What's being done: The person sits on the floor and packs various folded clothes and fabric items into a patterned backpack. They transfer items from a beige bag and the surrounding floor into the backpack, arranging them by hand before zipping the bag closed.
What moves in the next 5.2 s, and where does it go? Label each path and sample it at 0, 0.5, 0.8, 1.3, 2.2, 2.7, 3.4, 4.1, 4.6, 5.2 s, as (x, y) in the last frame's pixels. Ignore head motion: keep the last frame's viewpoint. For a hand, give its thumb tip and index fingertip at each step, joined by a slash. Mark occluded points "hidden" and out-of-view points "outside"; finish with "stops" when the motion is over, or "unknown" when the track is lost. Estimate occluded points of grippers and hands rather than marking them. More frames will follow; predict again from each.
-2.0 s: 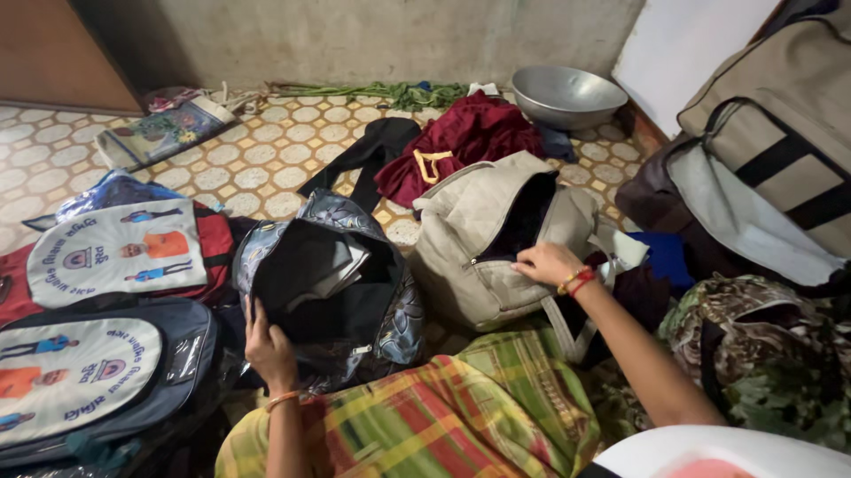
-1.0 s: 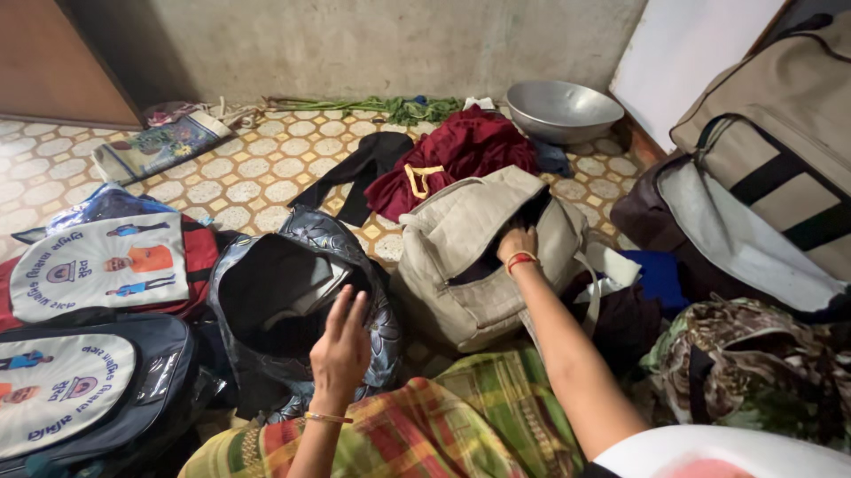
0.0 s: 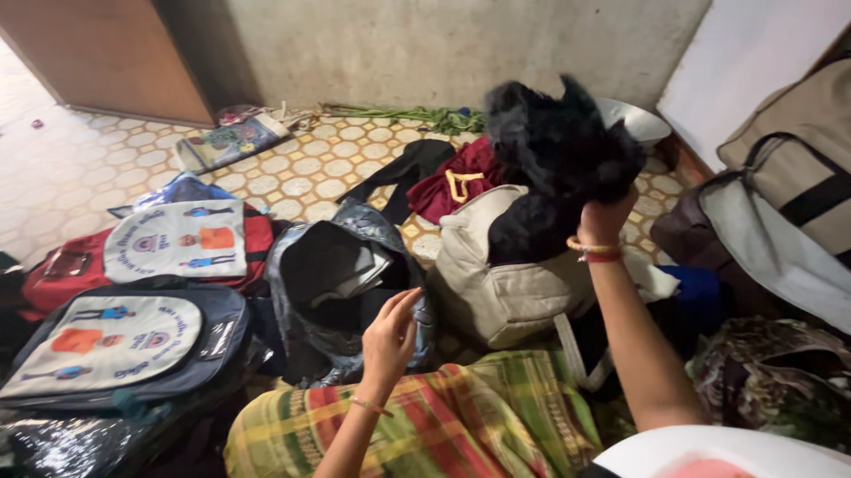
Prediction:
blue-grey floral patterned backpack: (348, 292) (348, 292) (348, 292) (348, 292) (348, 292) (328, 299) (338, 302) (327, 296) (344, 297) (348, 293)
beige bag: (512, 272) (512, 272) (512, 272) (512, 272) (512, 272) (512, 272) (512, 272) (512, 272) (523, 260) (526, 261)
black velvety garment: (558, 166) (511, 112) (467, 191) (386, 341) (364, 230) (334, 280) (350, 322) (323, 309) (338, 301) (338, 301)
left hand: (412, 321)/(417, 294) (417, 292)/(481, 291) (305, 321)/(354, 280) (338, 318)/(370, 308) (295, 303)/(284, 299) (285, 315)/(261, 275) (287, 320)/(268, 280) (385, 321)/(364, 290) (388, 281)/(373, 259) (504, 270)/(502, 257)
right hand: (589, 180)/(612, 165) (590, 56)/(566, 40) (530, 155)/(527, 138) (435, 387)/(416, 321) (405, 211)/(377, 203) (357, 292)/(361, 240) (317, 398)/(325, 390) (378, 354)/(383, 344) (532, 270)/(549, 273) (539, 310)/(547, 315)

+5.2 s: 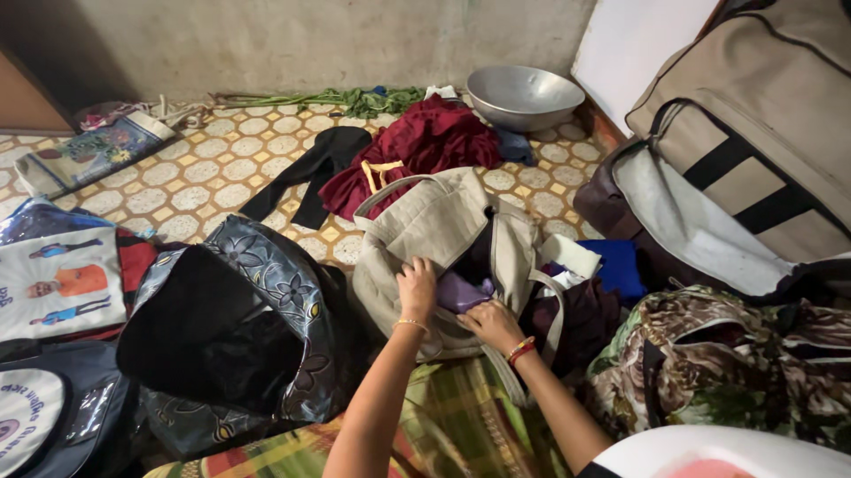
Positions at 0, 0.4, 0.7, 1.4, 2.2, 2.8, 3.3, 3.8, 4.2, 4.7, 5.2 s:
blue-grey floral patterned backpack: (237, 332) (237, 332) (237, 332) (237, 332) (237, 332) (241, 342) (217, 340) (217, 337) (215, 348) (221, 348) (257, 337)
left hand: (425, 274)/(422, 260) (413, 244)/(403, 243) (406, 240)/(402, 241) (403, 253)/(404, 257) (349, 356)/(348, 351) (276, 421)/(269, 417) (257, 436)/(247, 418) (253, 423)/(252, 426) (240, 439)/(239, 434) (191, 336)/(192, 335) (161, 268)/(161, 267)
right hand: (460, 318)/(470, 321) (463, 272)/(467, 273) (437, 272)/(440, 269) (425, 279)/(418, 271) (426, 283)/(426, 278) (345, 317)/(345, 304) (257, 441)/(273, 422) (242, 438)/(268, 424) (249, 439)/(272, 429) (254, 467)/(275, 459) (295, 466)/(302, 464)

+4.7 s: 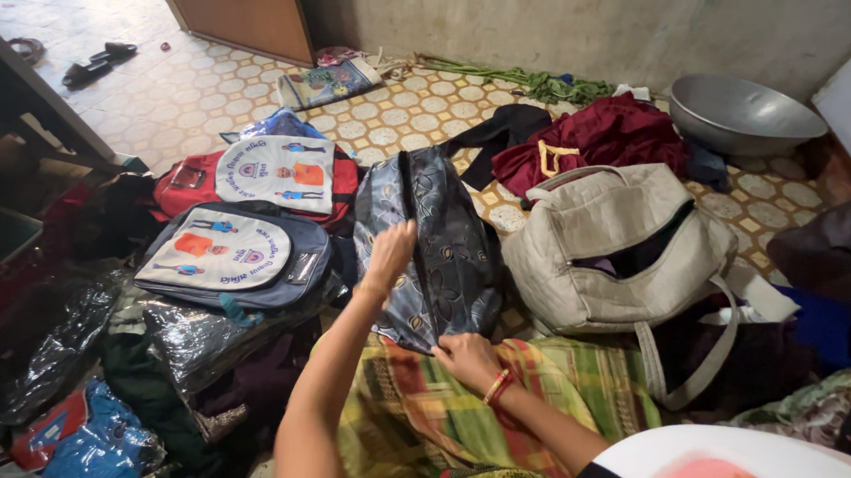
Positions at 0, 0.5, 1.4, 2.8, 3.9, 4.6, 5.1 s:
left hand: (408, 235)/(409, 234) (391, 179)/(390, 179) (401, 202)/(403, 195) (405, 297)/(412, 291) (448, 297)/(435, 291) (597, 252)/(594, 229) (583, 246)/(590, 226)
right hand: (433, 349)/(447, 352) (441, 371)/(447, 372) (431, 355)/(451, 352) (411, 176)/(414, 171) (758, 149)/(778, 140) (605, 284)/(618, 272) (586, 246)/(587, 242)

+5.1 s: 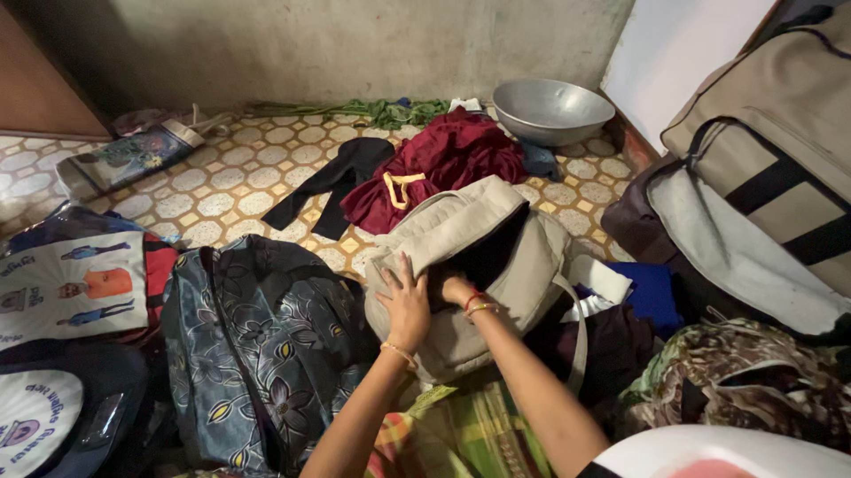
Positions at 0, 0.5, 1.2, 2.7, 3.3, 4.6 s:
beige bag: (468, 276) (470, 281) (467, 274) (444, 277) stops
black folded cloth: hidden hidden hidden (408, 410) (476, 375) (477, 307)
left hand: (420, 293)/(422, 269) (419, 295)/(420, 270) (419, 294)/(422, 268) (449, 375)/(433, 345) (490, 352)/(470, 308) (264, 317)/(252, 312)
right hand: (433, 282)/(435, 275) (444, 275)/(448, 261) (477, 260)/(476, 242) outside/(426, 456) (487, 415)/(478, 371) (497, 313)/(478, 298)

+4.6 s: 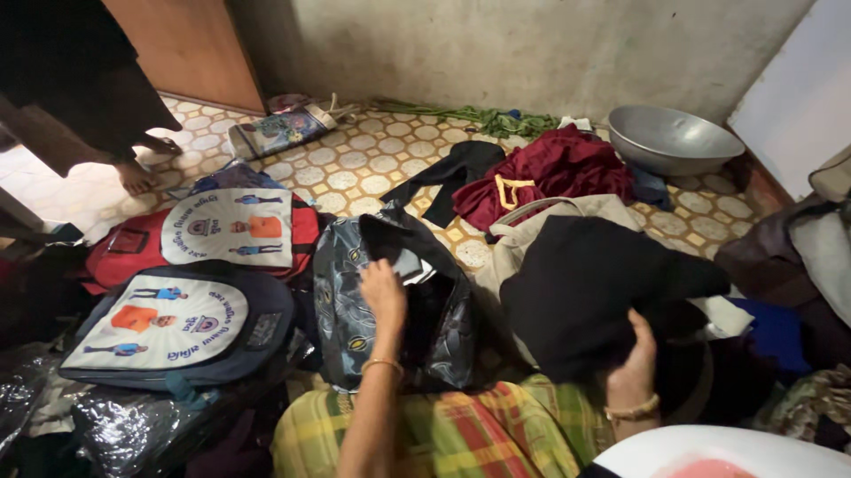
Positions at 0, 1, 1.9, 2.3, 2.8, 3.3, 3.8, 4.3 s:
blue-grey floral patterned backpack: (394, 299) (383, 310) (361, 286) (376, 294) (370, 289) (359, 280) (367, 293) (378, 295)
black folded cloth: (605, 299) (363, 264) (369, 272) (363, 267) (368, 268) (370, 269) (350, 275) (353, 267)
left hand: (396, 274)/(387, 268) (326, 243)/(326, 239) (316, 233)/(305, 224) (395, 276)/(379, 256) (426, 270)/(404, 251) (386, 248)/(359, 236) (390, 242)/(386, 235) (388, 256)/(378, 240)
right hand: (627, 307)/(606, 291) (378, 286)/(373, 269) (362, 273)/(362, 263) (432, 261)/(444, 238) (413, 247)/(418, 241) (413, 247)/(413, 239) (393, 282)/(390, 271) (467, 299)/(463, 289)

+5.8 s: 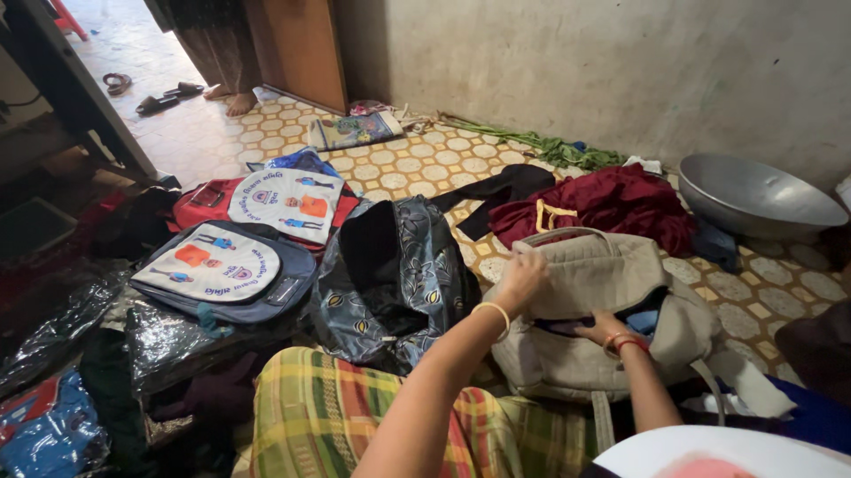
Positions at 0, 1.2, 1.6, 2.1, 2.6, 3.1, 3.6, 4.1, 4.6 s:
blue-grey floral patterned backpack: (394, 283) (394, 283) (394, 283) (394, 283) (394, 283) (394, 283) (394, 283) (394, 283) (410, 299)
beige bag: (601, 316) (607, 316) (603, 314) (598, 315) (596, 312) (593, 322) (569, 338) (556, 331) (556, 331)
purple plastic-wrapped bundle: hidden hidden hidden hidden hidden (586, 314) (656, 309) (689, 266) (532, 211)
left hand: (543, 278)/(544, 265) (551, 290)/(561, 274) (553, 290)/(562, 278) (550, 295)/(557, 284) (551, 299)/(557, 289) (560, 306)/(566, 296) (564, 297)/(568, 283) (486, 316)/(500, 307) (405, 337)/(398, 333)
right hand: (568, 327)/(576, 312) (554, 297)/(563, 285) (558, 297)/(564, 283) (563, 301)/(564, 281) (565, 305)/(560, 281) (574, 330)/(563, 299) (638, 376)/(640, 333) (752, 315)/(758, 279) (543, 243)/(553, 225)

